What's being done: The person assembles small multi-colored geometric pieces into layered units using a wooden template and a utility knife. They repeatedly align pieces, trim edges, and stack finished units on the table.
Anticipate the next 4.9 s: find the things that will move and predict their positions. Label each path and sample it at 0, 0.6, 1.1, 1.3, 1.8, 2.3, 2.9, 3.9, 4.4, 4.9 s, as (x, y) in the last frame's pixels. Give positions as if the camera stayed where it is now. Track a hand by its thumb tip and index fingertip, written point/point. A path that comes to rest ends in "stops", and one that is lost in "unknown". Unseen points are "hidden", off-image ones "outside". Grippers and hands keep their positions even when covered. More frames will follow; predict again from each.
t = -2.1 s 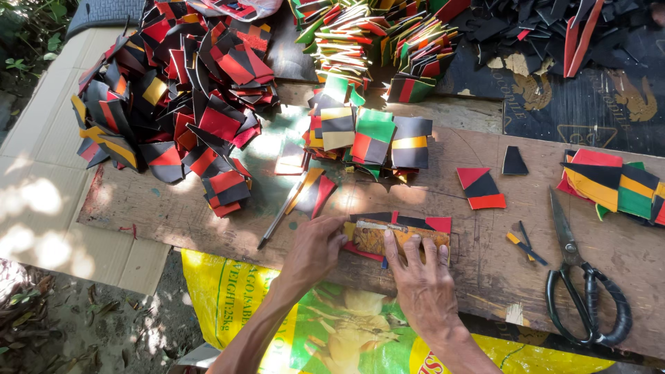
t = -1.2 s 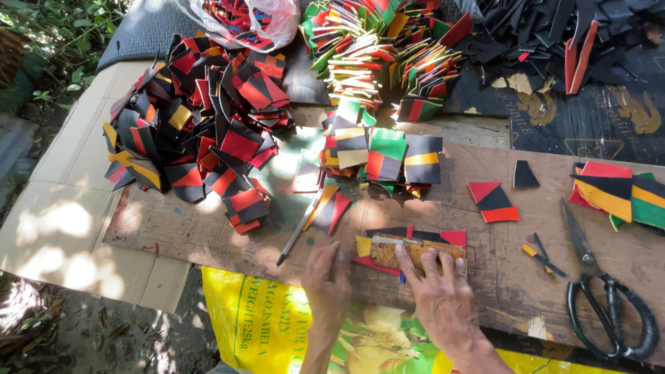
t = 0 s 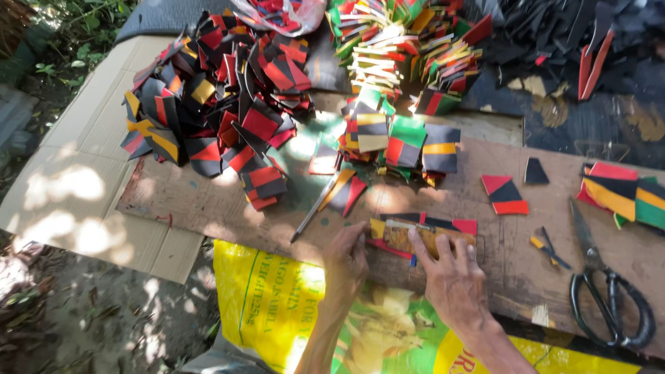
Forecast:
red and black patch with yellow wedge: (391, 235) (399, 224) (397, 213) (395, 212) (396, 213) (400, 209) (398, 212) (337, 195) (343, 172) (343, 172)
left hand: (360, 234)/(364, 224) (366, 230)/(371, 218) (365, 224)/(368, 213) (362, 225)/(367, 214) (375, 225)/(375, 214) (376, 219)/(377, 211) (377, 217)/(374, 209) (312, 209)/(312, 200) (300, 198)/(293, 186) (331, 218)/(329, 204)
right hand: (437, 269)/(412, 230) (428, 269)/(413, 224) (429, 256)/(419, 229) (427, 249)/(425, 225) (429, 247)/(434, 222) (429, 247)/(430, 223) (429, 247)/(426, 221) (430, 252)/(427, 226) (430, 251)/(425, 225) (505, 207)/(533, 185)

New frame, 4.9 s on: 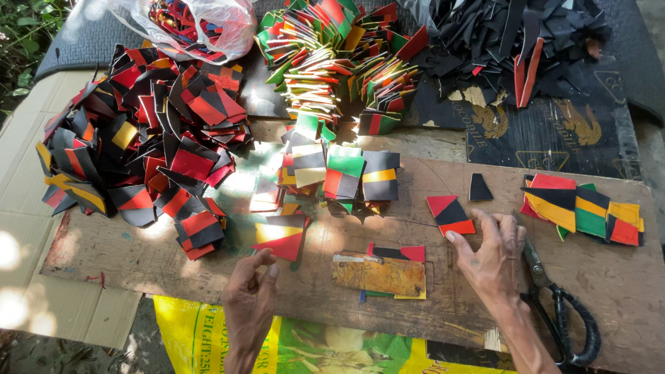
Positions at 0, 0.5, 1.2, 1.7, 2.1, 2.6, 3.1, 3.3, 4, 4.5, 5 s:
red, black and orange patch: (450, 216) (405, 254) (332, 266) (284, 245) stops
beige, black and yellow striped patch: (309, 165) (309, 165) (309, 165) (309, 165) (310, 164) (287, 211) (315, 270) (317, 270) (334, 268) (349, 267) (349, 267)
left hand: (275, 271)/(272, 255) (343, 273)/(343, 252) (319, 263)/(316, 251) (301, 180)/(289, 155) (310, 177)/(298, 145) (275, 202)/(274, 192) (307, 273)/(300, 258) (308, 284)/(306, 262) (323, 278)/(322, 258) (329, 280)/(332, 269) (332, 286)/(331, 271)
right hand: (452, 239)/(477, 216) (422, 244)/(421, 215) (373, 278)/(381, 243) (376, 285)/(372, 272) (373, 287)/(369, 272) (372, 285)/(369, 270) (366, 282)/(370, 271) (364, 283)/(368, 260) (365, 280)/(367, 254) (371, 277)/(375, 270) (373, 276)/(375, 268)

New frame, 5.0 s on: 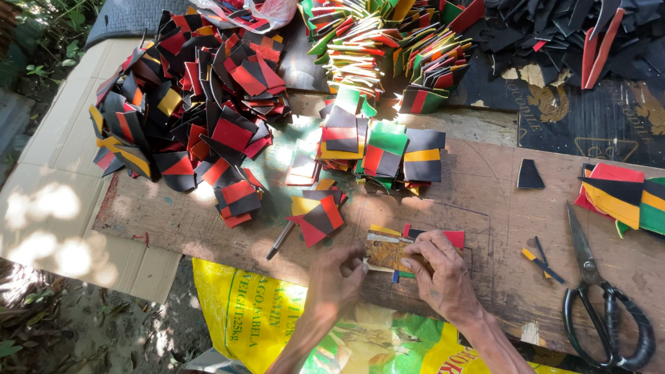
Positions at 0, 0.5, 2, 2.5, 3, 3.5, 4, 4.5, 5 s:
beige, black and yellow striped patch: (381, 249) (381, 251) (358, 274) (356, 273) (307, 212) (307, 212) (307, 212) (307, 212) hidden
black patch with red stripe: (340, 133) (340, 133) (340, 133) (340, 133) (340, 133) (341, 131) (326, 121) (315, 226) (314, 225)
left hand: (363, 267)/(362, 252) (360, 268)/(358, 246) (338, 270)/(343, 244) (355, 268)/(354, 244) (317, 165)/(303, 136) (347, 139)/(333, 99) (316, 108)/(310, 85) (311, 204)/(312, 187) (403, 227)/(403, 220)
right hand: (406, 260)/(410, 252) (409, 260)/(411, 255) (417, 272)/(410, 257) stops

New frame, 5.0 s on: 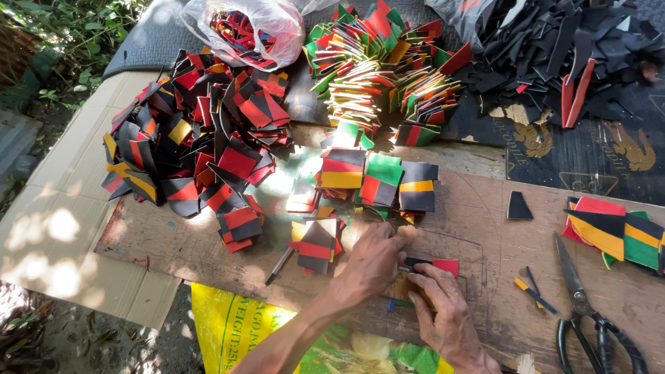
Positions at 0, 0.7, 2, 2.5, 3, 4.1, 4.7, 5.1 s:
black, red and yellow striped patch: (342, 169) (342, 169) (339, 176) (317, 144) (292, 204) (331, 246) (341, 279) (371, 285)
left hand: (402, 255)/(403, 248) (334, 219)/(336, 210) (324, 169)/(322, 155) (302, 131)/(305, 127) (296, 179)/(300, 185) (328, 230)/(326, 213) (328, 271)/(329, 258) (356, 279)/(366, 258)
right hand: (415, 295)/(414, 274) (413, 296)/(414, 277) (411, 297)/(414, 278) (410, 296)/(412, 273) (406, 299)/(411, 273) (402, 298)/(411, 274) (402, 297)/(403, 266) (401, 296)/(406, 267)

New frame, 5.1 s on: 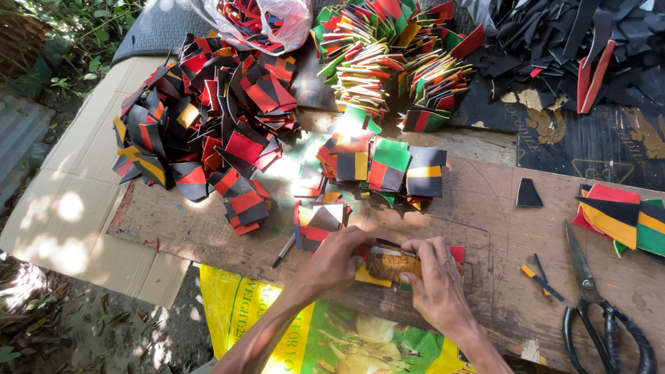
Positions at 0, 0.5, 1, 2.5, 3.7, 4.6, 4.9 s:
black, red and yellow striped patch: (374, 264) (382, 261) (383, 259) (382, 259) (381, 260) (385, 260) (389, 262)
left hand: (359, 260)/(370, 239) (362, 261)/(362, 238) (360, 272)/(361, 265) (366, 269)/(365, 254) (364, 277)/(364, 256) (368, 259)/(361, 257) (368, 270)/(389, 251)
right hand: (404, 277)/(409, 249) (415, 280)/(413, 262) (414, 279)/(411, 261) (411, 279)/(405, 248) (417, 287)/(390, 259) (418, 287)/(393, 267) (430, 281)/(408, 273)

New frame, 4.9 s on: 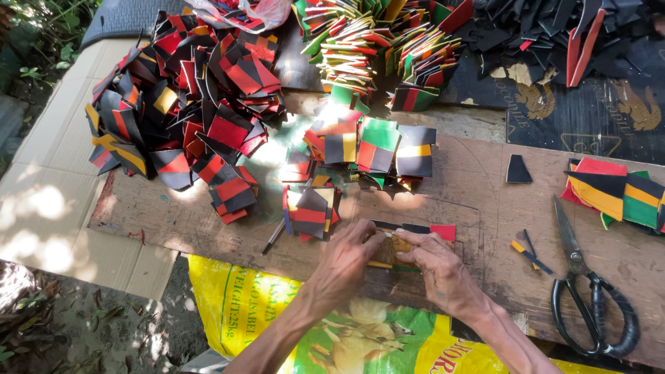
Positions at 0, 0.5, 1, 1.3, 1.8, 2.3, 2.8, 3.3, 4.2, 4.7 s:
left hand: (362, 254)/(383, 234) (370, 255)/(383, 236) (366, 266)/(398, 249) (371, 267)/(402, 250) (377, 264)/(407, 245) (381, 267)/(411, 247) (377, 263)/(409, 244) (378, 267)/(410, 242) (376, 261)/(410, 241) (383, 266)/(414, 243)
right hand: (424, 262)/(402, 255) (403, 275)/(403, 259) (412, 286)/(402, 262) (420, 287)/(410, 263) (463, 279)/(461, 252) (471, 277)/(462, 253) (483, 293)/(477, 290) (449, 317)/(438, 312) (462, 272)/(448, 247) (460, 273)/(448, 249)

